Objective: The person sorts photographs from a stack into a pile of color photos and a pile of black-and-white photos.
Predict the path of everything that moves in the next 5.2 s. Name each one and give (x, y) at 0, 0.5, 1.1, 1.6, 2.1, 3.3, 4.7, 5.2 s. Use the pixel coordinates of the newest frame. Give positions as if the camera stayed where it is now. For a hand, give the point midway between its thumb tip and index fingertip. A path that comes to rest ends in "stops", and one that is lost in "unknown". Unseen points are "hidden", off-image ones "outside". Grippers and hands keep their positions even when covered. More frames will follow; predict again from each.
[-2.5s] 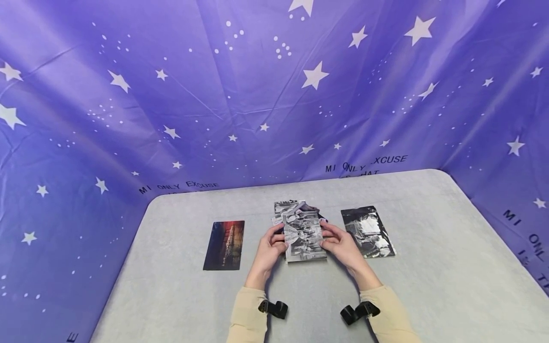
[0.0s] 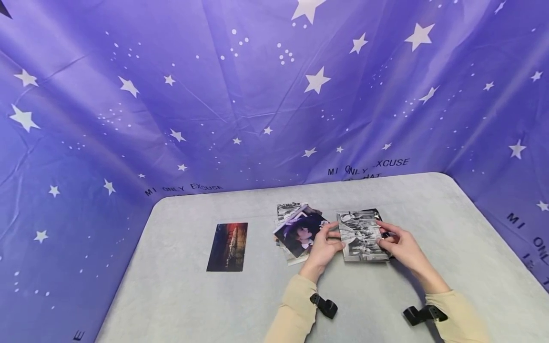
left hand: (348, 236) (356, 236) (358, 236) (357, 235) (348, 235) (300, 226) (291, 221) (290, 223)
right hand: (383, 232) (390, 234) (390, 232) (389, 231) (390, 228) (347, 238) (324, 239) (324, 235)

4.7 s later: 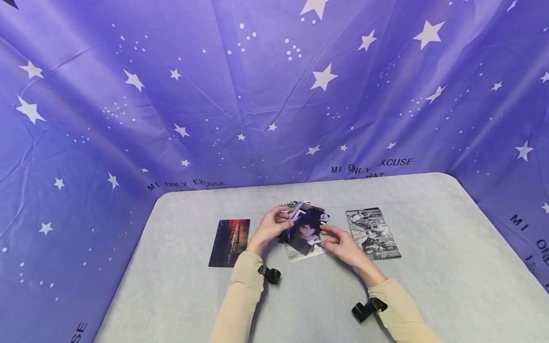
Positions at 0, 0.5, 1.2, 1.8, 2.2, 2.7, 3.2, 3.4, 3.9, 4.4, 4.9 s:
purple portrait photo: (305, 229) (304, 230) (303, 229) (293, 228) (286, 228) (276, 230) (265, 234) (260, 235) (246, 241) (233, 243) (230, 243)
left hand: (293, 218) (292, 220) (292, 226) (280, 228) (272, 229) (262, 232) (251, 235) (246, 237) (233, 242) (221, 245) (219, 244)
right hand: (326, 237) (327, 234) (323, 229) (314, 226) (307, 226) (296, 226) (284, 230) (279, 232) (265, 239) (253, 243) (251, 244)

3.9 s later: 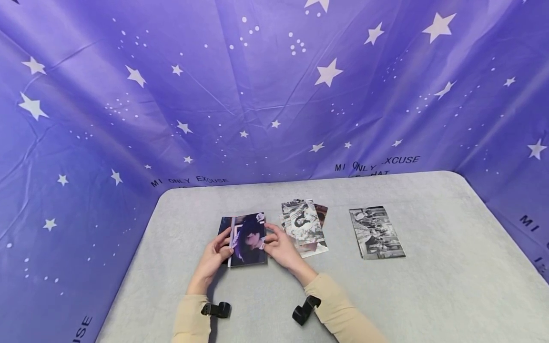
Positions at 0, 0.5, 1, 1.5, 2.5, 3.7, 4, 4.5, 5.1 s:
purple portrait photo: (248, 239) (236, 241) stops
left hand: (235, 240) (223, 242) (221, 241) (220, 241) (225, 239) (262, 238) (271, 240) (286, 236) (288, 232)
right hand: (267, 237) (255, 240) (253, 241) (252, 242) (265, 242) (304, 226) (318, 221) (327, 223) (327, 225)

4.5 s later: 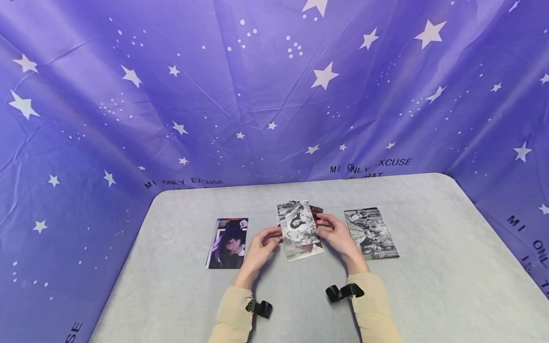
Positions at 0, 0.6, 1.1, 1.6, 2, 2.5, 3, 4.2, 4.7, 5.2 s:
black-and-white photo with dark curved figure: (298, 224) (299, 224) (303, 229) (304, 232) (307, 232) (310, 232) (315, 230) (341, 228) (356, 230) (368, 231)
left hand: (283, 237) (284, 233) (287, 235) (290, 235) (292, 234) (295, 233) (299, 231) (325, 229) (342, 232) (353, 232)
right hand: (323, 224) (323, 226) (326, 229) (327, 232) (330, 232) (332, 231) (338, 230) (364, 228) (378, 228) (387, 228)

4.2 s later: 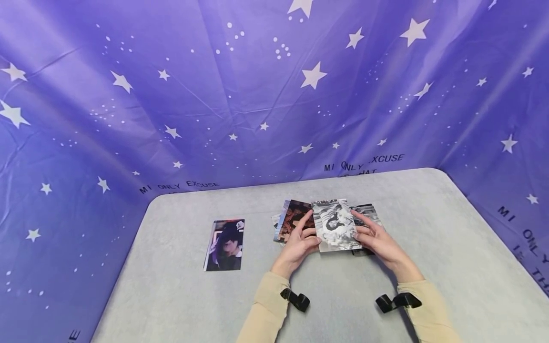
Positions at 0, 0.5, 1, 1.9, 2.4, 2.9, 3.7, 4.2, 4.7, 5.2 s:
black-and-white photo with dark curved figure: (335, 225) (350, 227) (362, 227) stops
left hand: (320, 227) (337, 229) (348, 229) (353, 229) (346, 227) (329, 226) (296, 224) (285, 222) (288, 224) (289, 227)
right hand: (358, 224) (372, 224) (381, 224) (385, 227) (387, 223) (374, 228) (349, 234) (333, 231) (326, 229) (328, 226)

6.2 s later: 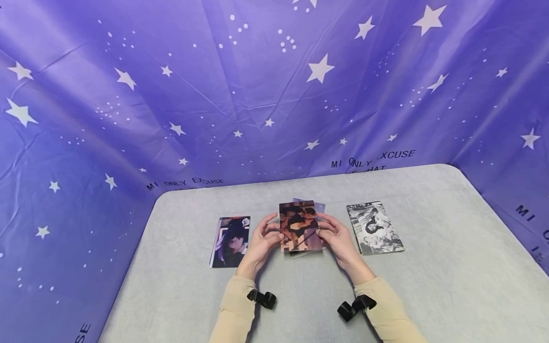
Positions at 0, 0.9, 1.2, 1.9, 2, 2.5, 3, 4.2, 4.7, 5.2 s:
orange-red color photo: (300, 226) (282, 229) (276, 230) (255, 235) (252, 236) (238, 240) (233, 241) stops
left hand: (284, 226) (267, 230) (259, 232) (240, 237) (238, 238) (225, 243) (219, 245) (214, 243) (220, 241) (230, 240)
right hand: (321, 225) (303, 228) (296, 231) (276, 233) (273, 234) (258, 239) (252, 243) (261, 241) (275, 235) (287, 231)

